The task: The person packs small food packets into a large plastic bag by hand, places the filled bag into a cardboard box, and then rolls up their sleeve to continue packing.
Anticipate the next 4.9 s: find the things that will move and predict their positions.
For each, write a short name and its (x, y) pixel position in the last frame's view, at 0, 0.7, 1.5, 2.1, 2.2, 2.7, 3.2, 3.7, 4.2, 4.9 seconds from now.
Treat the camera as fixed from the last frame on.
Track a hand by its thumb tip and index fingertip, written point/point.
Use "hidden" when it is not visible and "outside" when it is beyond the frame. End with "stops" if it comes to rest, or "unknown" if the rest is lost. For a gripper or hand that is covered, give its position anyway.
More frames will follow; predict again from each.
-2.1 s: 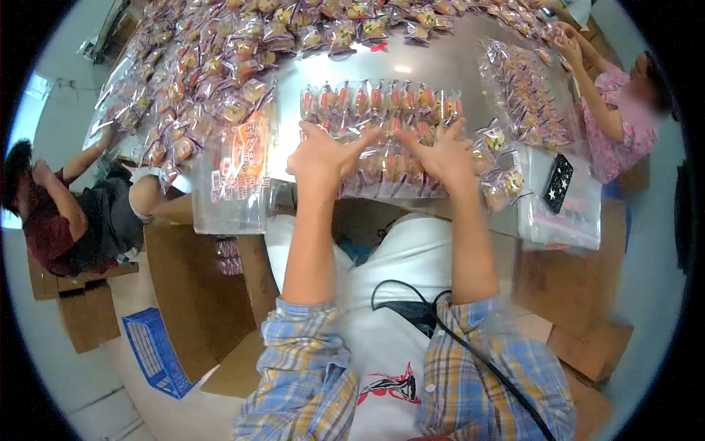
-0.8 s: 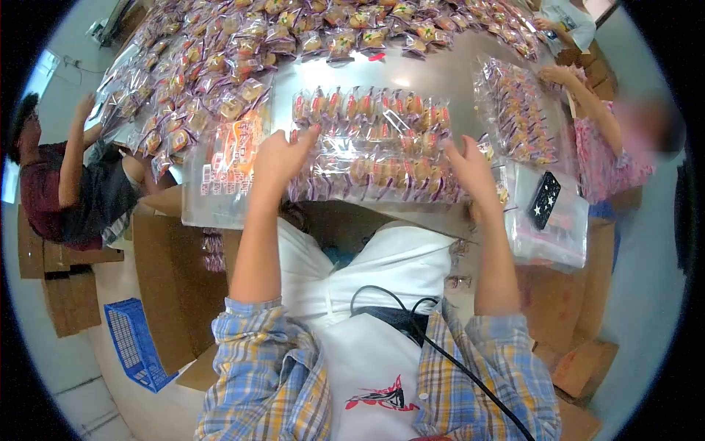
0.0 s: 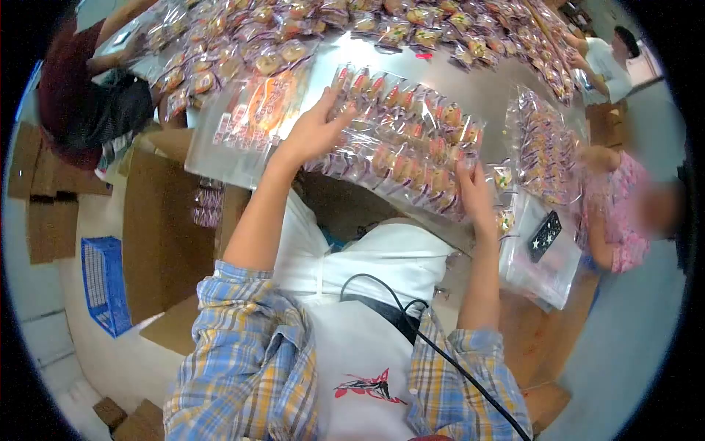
large clear bag filled with snack packets: (397, 141) (400, 183) (297, 179) (212, 222) (195, 230) (154, 284) (144, 291) (194, 282) (217, 269) (223, 240)
left hand: (356, 111)/(333, 87) (310, 171)/(309, 154) (180, 254)/(179, 229) (140, 298)/(154, 256) (152, 317)/(168, 272) (145, 322)/(148, 299) (159, 292)/(145, 292) (195, 274)/(188, 274) (212, 260)/(209, 274) (233, 234)/(229, 240)
right hand: (456, 163)/(473, 161) (470, 205)/(451, 200) (412, 184)/(394, 176) (331, 208)/(325, 183) (271, 232)/(278, 185) (200, 299)/(194, 262) (322, 167)/(316, 146) (323, 167)/(315, 145) (325, 165)/(317, 143) (319, 165)/(320, 142)

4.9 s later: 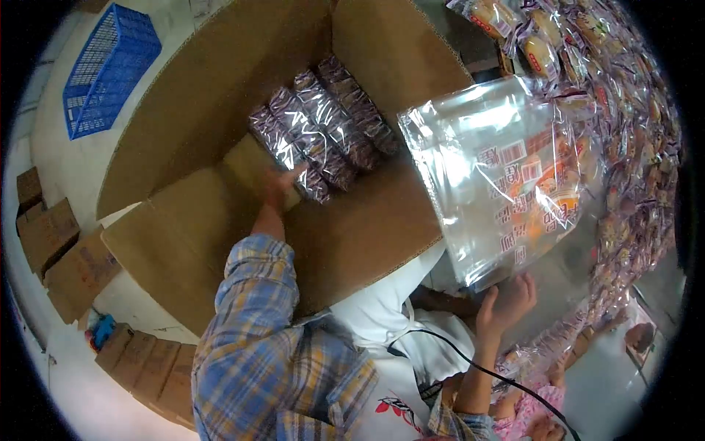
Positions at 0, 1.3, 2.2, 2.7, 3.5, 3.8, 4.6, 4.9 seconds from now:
large clear bag filled with snack packets: (286, 154) (287, 163) (307, 213) stops
left hand: (306, 164)/(290, 156) (274, 130)/(265, 129) unknown
right hand: (497, 286)/(519, 276) (500, 301)/(514, 293) outside outside outside outside outside outside

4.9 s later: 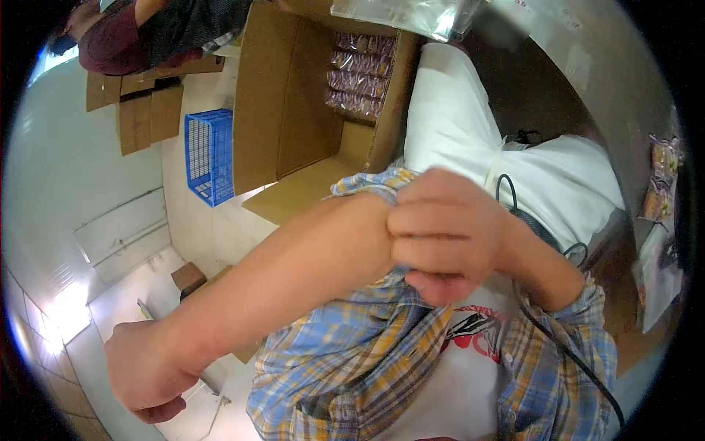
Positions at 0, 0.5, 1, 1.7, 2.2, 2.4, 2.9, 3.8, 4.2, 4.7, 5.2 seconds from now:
stack of empty orange-printed plastic bags: (405, 14) (405, 14) (405, 14) (405, 14) (405, 14) (405, 14) (405, 14) outside outside outside outside
small purple-edged snack packets: (664, 158) (664, 158) (664, 158) (664, 158) (664, 158) (664, 158) (664, 158) (649, 90) (647, 81) hidden hidden
left hand: (84, 296)/(91, 307) (67, 254)/(70, 269) (89, 85)/(87, 93) unknown
right hand: (409, 252)/(391, 237) (428, 220)/(412, 209) (457, 227)/(446, 209) (519, 214)/(529, 182) (587, 154)/(569, 118) (564, 162)/(540, 142) (586, 176)/(586, 163) (628, 91)/(644, 75) (625, 78)/(642, 65) unknown

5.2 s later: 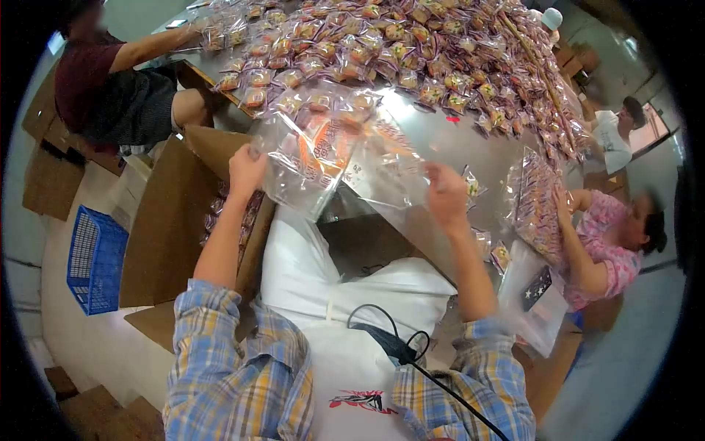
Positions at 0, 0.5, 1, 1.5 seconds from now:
stack of empty orange-printed plastic bags: (308, 157) (325, 149) (321, 154) (329, 145)
single empty orange-printed plastic bag: (380, 160) (462, 148) (448, 162) (464, 172)
left hand: (265, 155)/(258, 153) (282, 137)/(269, 128) (357, 171)/(358, 150) (389, 172)/(393, 145)
right hand: (431, 173)/(429, 169) (513, 153)/(508, 152) (485, 164)/(487, 160) (492, 218)/(497, 209)

